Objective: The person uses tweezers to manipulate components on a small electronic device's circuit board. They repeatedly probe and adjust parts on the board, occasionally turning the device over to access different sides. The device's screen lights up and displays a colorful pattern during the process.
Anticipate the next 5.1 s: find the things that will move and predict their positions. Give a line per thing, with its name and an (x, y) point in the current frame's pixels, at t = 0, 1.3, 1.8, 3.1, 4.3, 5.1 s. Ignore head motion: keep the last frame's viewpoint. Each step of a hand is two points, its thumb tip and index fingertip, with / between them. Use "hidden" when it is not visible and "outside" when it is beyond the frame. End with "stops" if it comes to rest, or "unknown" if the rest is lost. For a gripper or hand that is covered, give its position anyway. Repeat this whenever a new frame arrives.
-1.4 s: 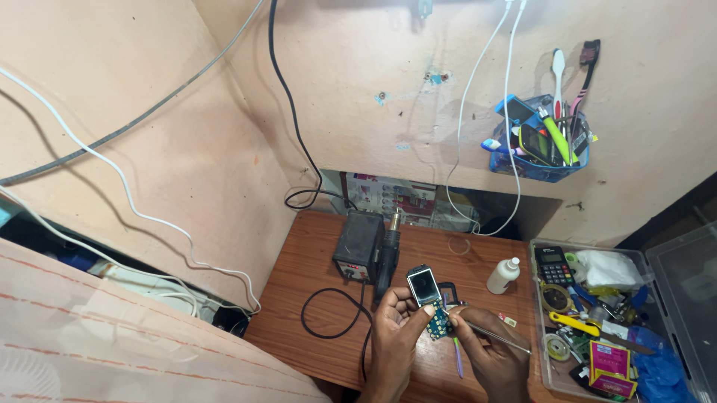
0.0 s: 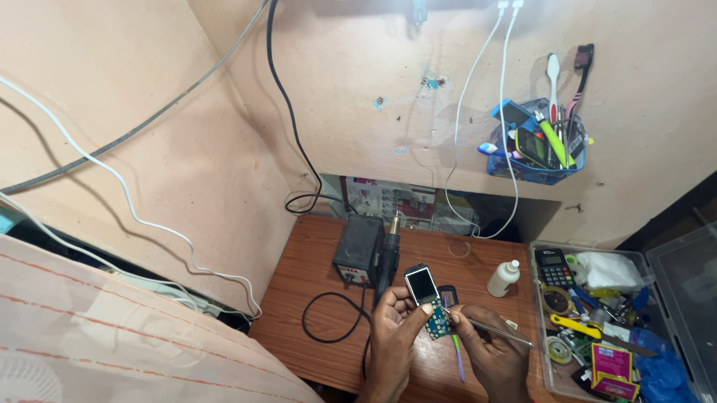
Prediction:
phone circuit board with screen: (428, 302) (430, 301) (425, 298) (444, 302) (463, 311) (466, 310)
metal tweezers: (493, 330) (495, 325) (489, 323) (502, 333) (529, 338) (533, 336)
left hand: (428, 303)/(423, 293) (430, 302)/(424, 292) (425, 300)/(420, 289) (443, 301)/(440, 292) (461, 310)/(460, 299) (465, 309)/(463, 298)
right hand: (458, 321)/(458, 312) (458, 315)/(459, 310) (453, 313)/(454, 305) (469, 321)/(469, 316) (491, 324)/(492, 322) (494, 325)/(494, 325)

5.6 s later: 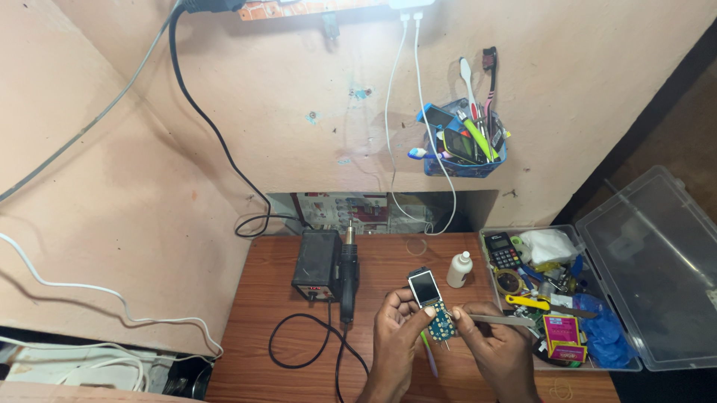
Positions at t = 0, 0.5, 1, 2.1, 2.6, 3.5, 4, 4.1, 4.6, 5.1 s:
phone circuit board with screen: (431, 306) (432, 306) (435, 305) (441, 296) stops
metal tweezers: (494, 319) (493, 321) (497, 318) (502, 314) (502, 315) (504, 313) (509, 311) (510, 313) (508, 314) (504, 311)
left hand: (430, 306)/(426, 294) (431, 306)/(428, 296) (433, 308)/(427, 294) (440, 300)/(433, 289) stops
right hand: (457, 315)/(458, 314) (458, 315)/(459, 313) (460, 315)/(463, 310) (467, 308)/(471, 304) stops

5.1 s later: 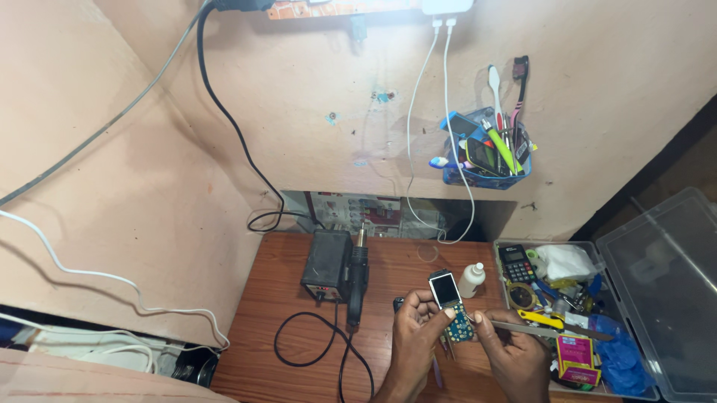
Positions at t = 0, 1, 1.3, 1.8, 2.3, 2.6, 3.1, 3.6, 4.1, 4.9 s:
phone circuit board with screen: (450, 307) (449, 306) (448, 305) (447, 305) (446, 305) (447, 307) (447, 308) (448, 309) (445, 313) (439, 322)
metal tweezers: (516, 327) (514, 326) (512, 325) (508, 326) (507, 325) (507, 326) (508, 327) (508, 327) (524, 330) (494, 348)
left hand: (450, 309)/(446, 298) (447, 308)/(443, 298) (448, 308)/(443, 297) (446, 309)/(441, 298) (445, 308)/(440, 299) (446, 310)/(440, 299) (447, 312)/(441, 302) (448, 314)/(442, 302) (445, 314)/(438, 301) (441, 326)/(437, 311)
right hand: (478, 319)/(479, 317) (477, 315)/(478, 313) (476, 315)/(477, 314) (473, 316)/(476, 313) (472, 317)/(475, 315) (473, 317)/(476, 314) (473, 320)/(476, 316) (473, 321)/(476, 316) (488, 319)/(485, 315) (463, 339)/(463, 314)

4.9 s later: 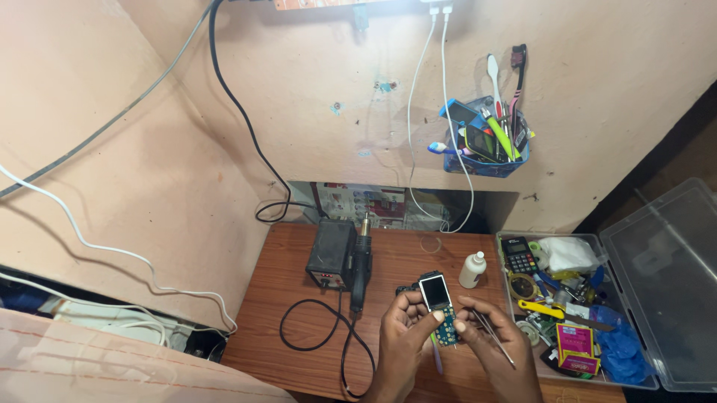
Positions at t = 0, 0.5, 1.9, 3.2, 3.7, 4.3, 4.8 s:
phone circuit board with screen: (438, 309) (436, 303) (435, 320) (435, 312) (429, 309) (410, 314) (408, 308)
metal tweezers: (492, 336) (466, 338) (480, 324) (479, 329) (464, 322) (452, 322) (466, 343)
phone battery: hidden hidden (437, 318) (440, 312) (448, 315) (438, 306) (432, 335)
left hand: (439, 312)/(435, 298) (444, 309)/(434, 285) (418, 303)/(441, 304) (432, 302)/(438, 293) (435, 314)/(421, 294) (419, 322)/(395, 296) (426, 336)/(429, 322)
right hand: (462, 326)/(462, 302) (445, 327)/(452, 307) (452, 345)/(440, 298) (450, 333)/(446, 297) (437, 327)/(435, 311) (431, 322)/(435, 315) (441, 339)/(435, 321)

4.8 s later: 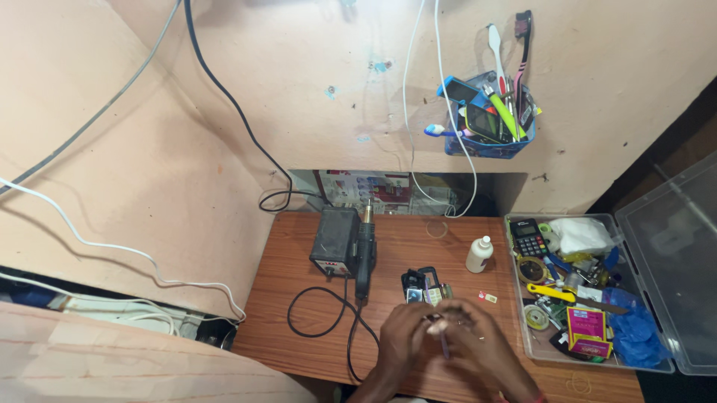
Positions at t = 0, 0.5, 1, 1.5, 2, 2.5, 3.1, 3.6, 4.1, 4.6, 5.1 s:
metal tweezers: (470, 327) (494, 335) (493, 344) (489, 339) (490, 336) (492, 333) (494, 333) (491, 336) (494, 335) (491, 334) (488, 325)
phone battery: (436, 320) (424, 322) (431, 317) (427, 312) (427, 311) (428, 309) (430, 310) (428, 310) (429, 310) (428, 306) (425, 302)
left hand: (430, 321)/(432, 307) (421, 321)/(427, 313) (428, 318)/(434, 311) (425, 312)/(430, 306) (424, 310)/(432, 305) (424, 308)/(431, 305) (426, 311)/(433, 304) (425, 309)/(431, 304) (426, 309)/(432, 304) (423, 306)/(430, 302) (423, 301)/(427, 296)
right hand: (445, 324)/(439, 306) (476, 335)/(469, 308) (464, 337)/(463, 326) (460, 332)/(458, 319) (459, 331)/(457, 318) (461, 325)/(457, 316) (464, 328)/(460, 316) (461, 330)/(458, 318) (464, 328)/(461, 316) (458, 325)/(459, 316) (456, 318)/(453, 312)

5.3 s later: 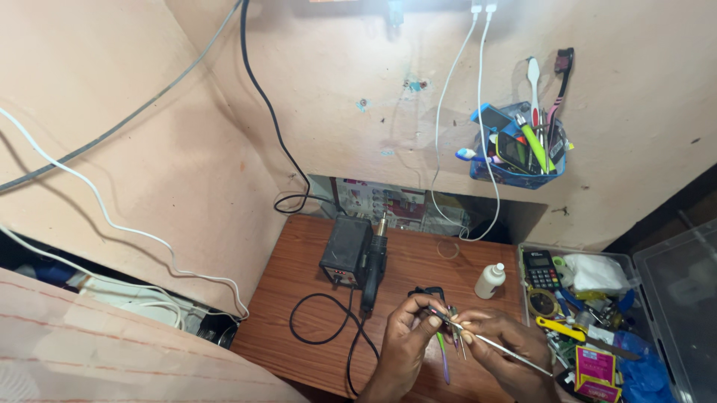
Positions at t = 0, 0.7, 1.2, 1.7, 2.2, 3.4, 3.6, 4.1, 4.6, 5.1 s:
metal tweezers: (501, 348) (510, 338) (506, 345) (500, 339) (495, 339) (493, 338) (492, 337) (483, 335) stops
phone battery: (444, 318) (442, 312) (440, 314) (433, 314) (428, 317) stops
left hand: (439, 317)/(445, 311) (438, 311)/(444, 305) (433, 312)/(439, 305) (428, 314)/(432, 309) (423, 318)/(429, 312) (420, 317)/(425, 311) stops
right hand: (470, 342)/(470, 331) (478, 332)/(474, 321) (472, 337)/(468, 326) (469, 332)/(465, 324) (467, 335)/(462, 323) (457, 332)/(453, 322) (455, 331)/(452, 321) stops

